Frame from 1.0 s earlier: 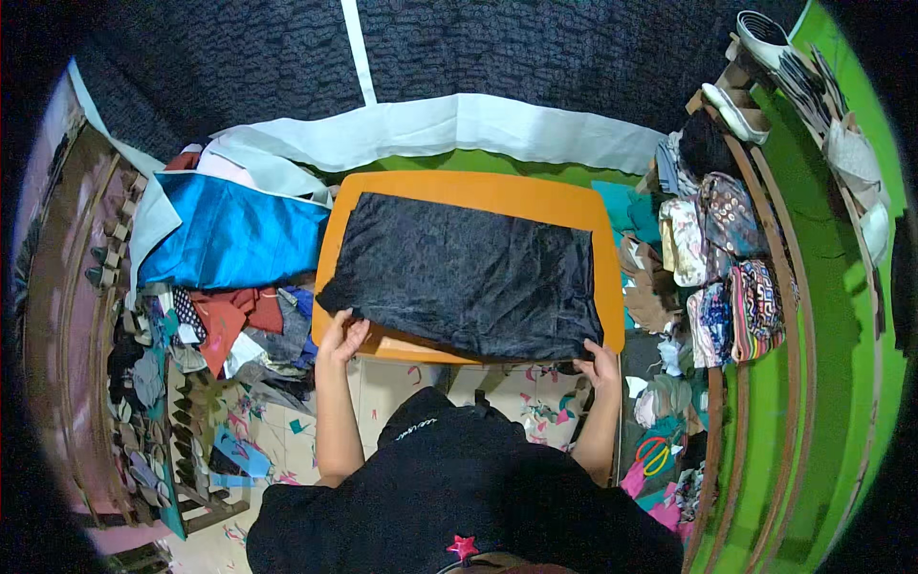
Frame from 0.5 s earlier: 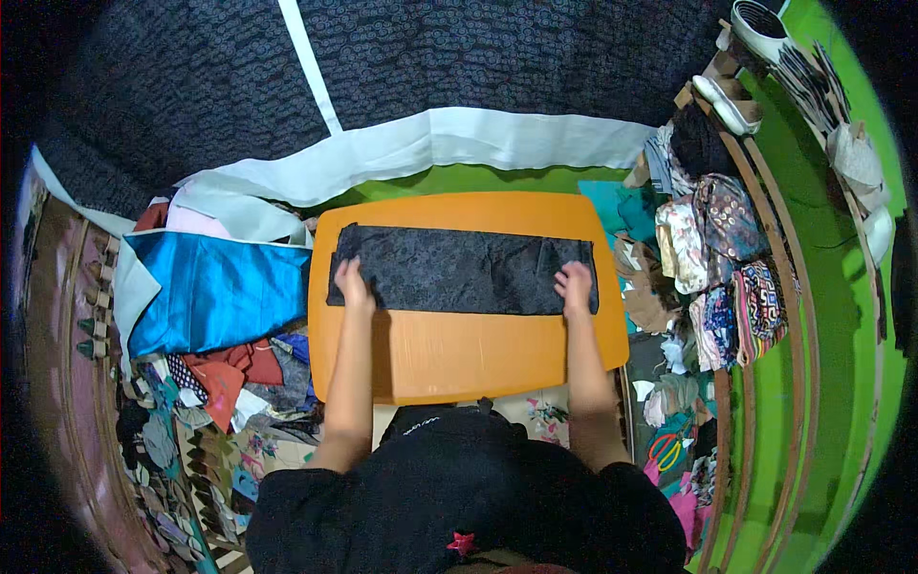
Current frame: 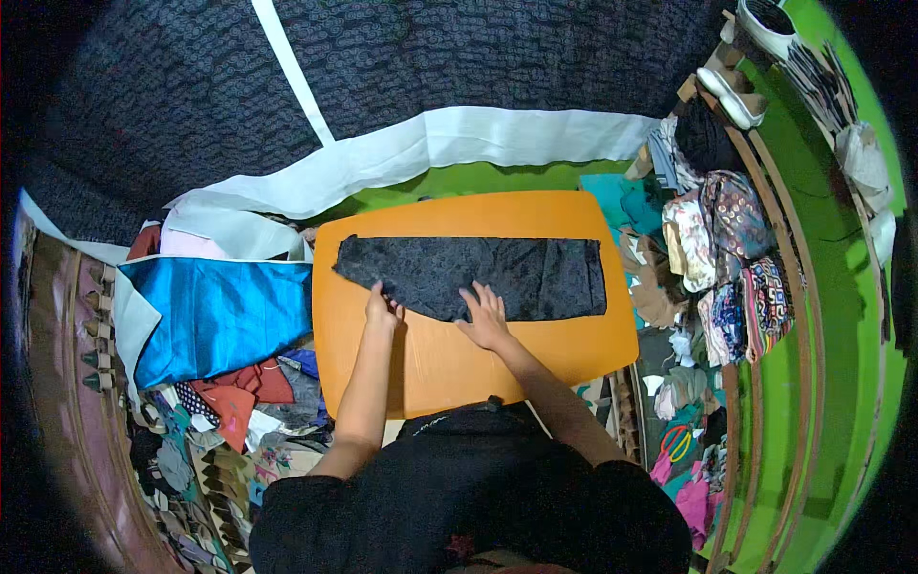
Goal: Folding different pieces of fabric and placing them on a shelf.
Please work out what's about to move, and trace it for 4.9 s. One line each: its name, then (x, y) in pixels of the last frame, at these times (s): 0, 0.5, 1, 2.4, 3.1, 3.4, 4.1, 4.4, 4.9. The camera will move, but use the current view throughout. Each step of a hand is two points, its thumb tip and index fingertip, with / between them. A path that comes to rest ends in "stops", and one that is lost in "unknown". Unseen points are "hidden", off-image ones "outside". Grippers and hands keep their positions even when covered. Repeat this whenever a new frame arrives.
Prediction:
black fabric: (470, 278) (527, 252) (548, 278) (563, 294) (726, 360) (752, 397) (738, 410) (728, 408) (756, 323)
left hand: (381, 278)/(387, 284) (529, 284)/(518, 282) (495, 280)/(471, 268) (544, 289)/(542, 295) (716, 296)/(707, 302) (767, 278)/(773, 275) (777, 298)/(790, 287) (770, 303)/(784, 289) (761, 296)/(771, 279)
right hand: (463, 322)/(466, 288) (598, 269)/(568, 263) (584, 283)/(596, 268) (571, 296)/(578, 298) (721, 385)/(715, 367) (742, 429)/(743, 403) (727, 433)/(726, 419) (720, 432)/(718, 415) (777, 334)/(774, 312)

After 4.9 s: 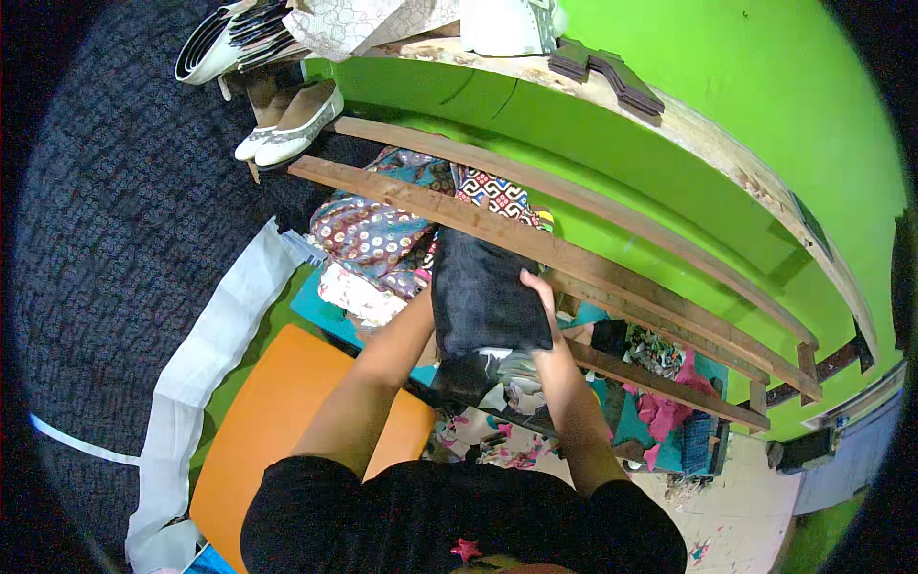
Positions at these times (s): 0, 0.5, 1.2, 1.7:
black fabric: (488, 293) (488, 212) (500, 198) (487, 206)
left hand: (492, 240)/(488, 212) (506, 267)/(491, 238) (463, 271)/(457, 241) (445, 326)/(440, 296)
right hand: (524, 271)/(502, 254) (522, 217)/(507, 216) (507, 192)/(513, 187) (465, 326)/(484, 294)

